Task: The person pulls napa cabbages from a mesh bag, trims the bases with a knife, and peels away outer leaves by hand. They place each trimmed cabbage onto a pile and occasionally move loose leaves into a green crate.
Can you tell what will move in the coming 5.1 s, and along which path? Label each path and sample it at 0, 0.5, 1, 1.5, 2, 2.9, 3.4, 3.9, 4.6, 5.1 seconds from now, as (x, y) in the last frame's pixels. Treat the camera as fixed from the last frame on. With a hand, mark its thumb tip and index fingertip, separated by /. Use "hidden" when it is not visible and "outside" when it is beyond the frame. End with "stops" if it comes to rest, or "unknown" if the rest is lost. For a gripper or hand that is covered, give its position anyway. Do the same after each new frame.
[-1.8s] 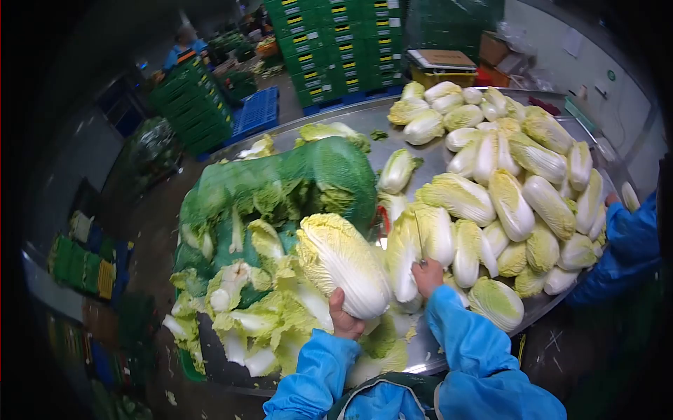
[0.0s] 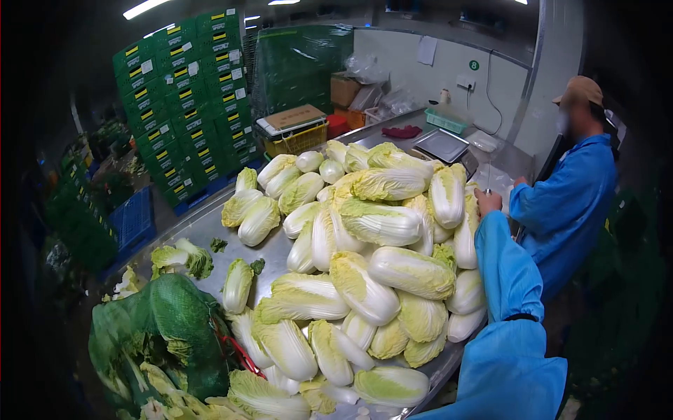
curved knife: hidden hidden (190, 358) (187, 371) (165, 373) outside outside outside outside outside
green mesh bag: (163, 336) (163, 336) (163, 336) (165, 330) (152, 366) (169, 369) stops
napa cabbage: hidden hidden hidden hidden (144, 404) outside outside outside outside outside

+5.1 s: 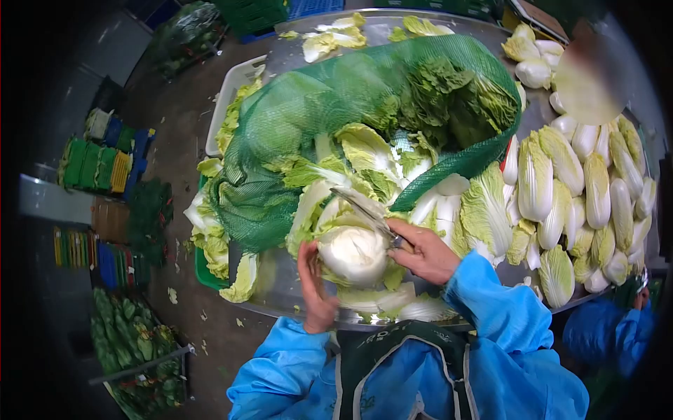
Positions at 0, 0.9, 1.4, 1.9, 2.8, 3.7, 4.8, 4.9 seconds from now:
curved knife: (368, 215) (379, 219) (470, 254) hidden hidden (414, 165) (419, 263) (417, 263)
napa cabbage: (352, 250) (354, 249) (428, 247) (541, 356) hidden hidden hidden hidden
napa cabbage: hidden hidden hidden hidden (379, 140) (362, 160) (393, 262) (391, 264)
left hand: (346, 282)/(312, 243) (378, 270)/(323, 232) (389, 232)/(412, 210) (521, 339)/(528, 324) (364, 116)/(354, 114) (353, 172)/(350, 151) (382, 303)/(375, 273) (381, 305)/(374, 276)
right hand: (390, 254)/(379, 229) (376, 266)/(380, 235) (442, 306)/(463, 256) (519, 386)/(519, 383) (393, 119)/(404, 104) (392, 216)/(380, 187) (439, 284)/(446, 278) (437, 283)/(443, 277)

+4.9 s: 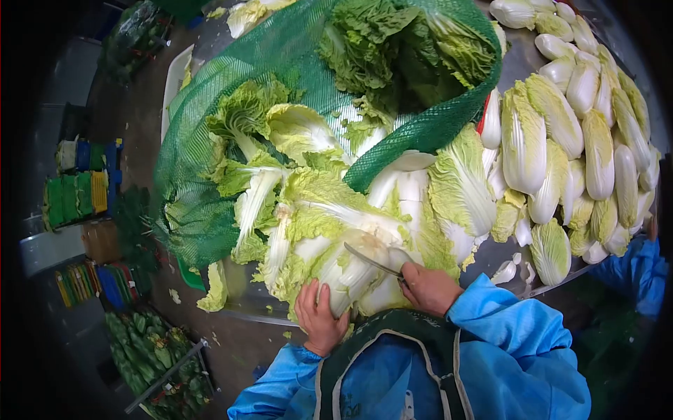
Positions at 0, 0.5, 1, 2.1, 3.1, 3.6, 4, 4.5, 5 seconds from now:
curved knife: (375, 262) (372, 240) (337, 239) (299, 223) (286, 215) (329, 242) (346, 220) (349, 218) (353, 217)
napa cabbage: (347, 265) (344, 266) (316, 288) (293, 296) (286, 305) (282, 258) (308, 254) (319, 244) (311, 263)
cabbage leaf: hidden hidden hidden hidden hidden hidden hidden (370, 227) (410, 233)
left hand: (344, 309)/(325, 286) (339, 305)/(318, 282) (345, 323)/(279, 287) (317, 325)/(267, 282) (267, 337)/(278, 295) (308, 306)/(264, 269) (321, 292)/(293, 262) (326, 272)/(313, 253) (282, 300)/(310, 270)
right hand: (401, 285)/(408, 276) (390, 257)/(392, 246) (360, 299)/(352, 263) (298, 265)/(306, 242) (286, 278)/(297, 239) (317, 267)/(327, 220) (346, 247)/(346, 218) (388, 227)/(390, 208) (349, 270)/(346, 257)

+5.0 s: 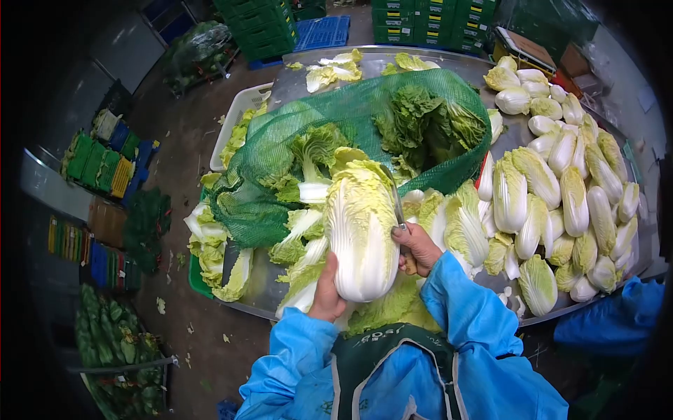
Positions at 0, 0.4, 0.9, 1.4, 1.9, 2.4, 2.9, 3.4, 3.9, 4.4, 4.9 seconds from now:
curved knife: (396, 202) (404, 203) (415, 204) (361, 224) (472, 197) (416, 198) (394, 201) (464, 197) (467, 196) (521, 218) (628, 231)
napa cabbage: (363, 231) (372, 276) (352, 251) (350, 232) (367, 255) (375, 223) (353, 218) (337, 235) (433, 197) (491, 214) (617, 205)
cabbage leaf: hidden hidden hidden hidden (449, 202) (462, 231) (462, 231) hidden hidden hidden hidden
cabbage leaf: hidden hidden hidden hidden hidden hidden hidden (443, 191) (497, 197) hidden hidden
left hand: (336, 253)/(356, 243) (287, 225)/(275, 212) (313, 272)/(360, 251) (363, 267)/(329, 235) (333, 271)/(368, 258) (328, 244)/(375, 229) (342, 260)/(354, 229) (304, 268)/(330, 241) (450, 257)/(426, 205) (479, 214)/(492, 212) (541, 236)/(538, 220)
right hand: (391, 232)/(384, 237) (398, 263)/(375, 260) (390, 243)/(392, 233) (370, 253)/(376, 235) (463, 209)/(464, 198) (399, 228)/(399, 231) (384, 237)/(383, 230) (460, 212)/(466, 191) (454, 234)/(449, 217) (515, 245)/(500, 233) (622, 235)/(613, 231)

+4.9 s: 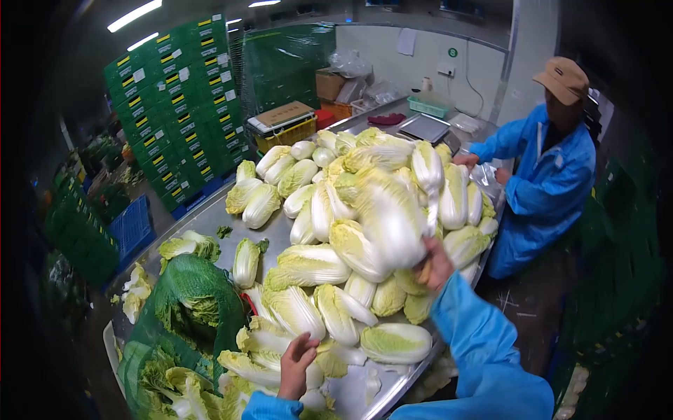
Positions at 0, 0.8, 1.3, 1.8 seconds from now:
curved knife: (431, 218) hidden hidden (182, 354)
bunch of loose cabbage leaves: (205, 397) outside outside hidden
left hand: (313, 351)/(307, 334) outside/(261, 412) outside outside
right hand: (425, 234)/(413, 241) (434, 145)/(436, 136) (323, 186)/(325, 178) (198, 380)/(199, 372)

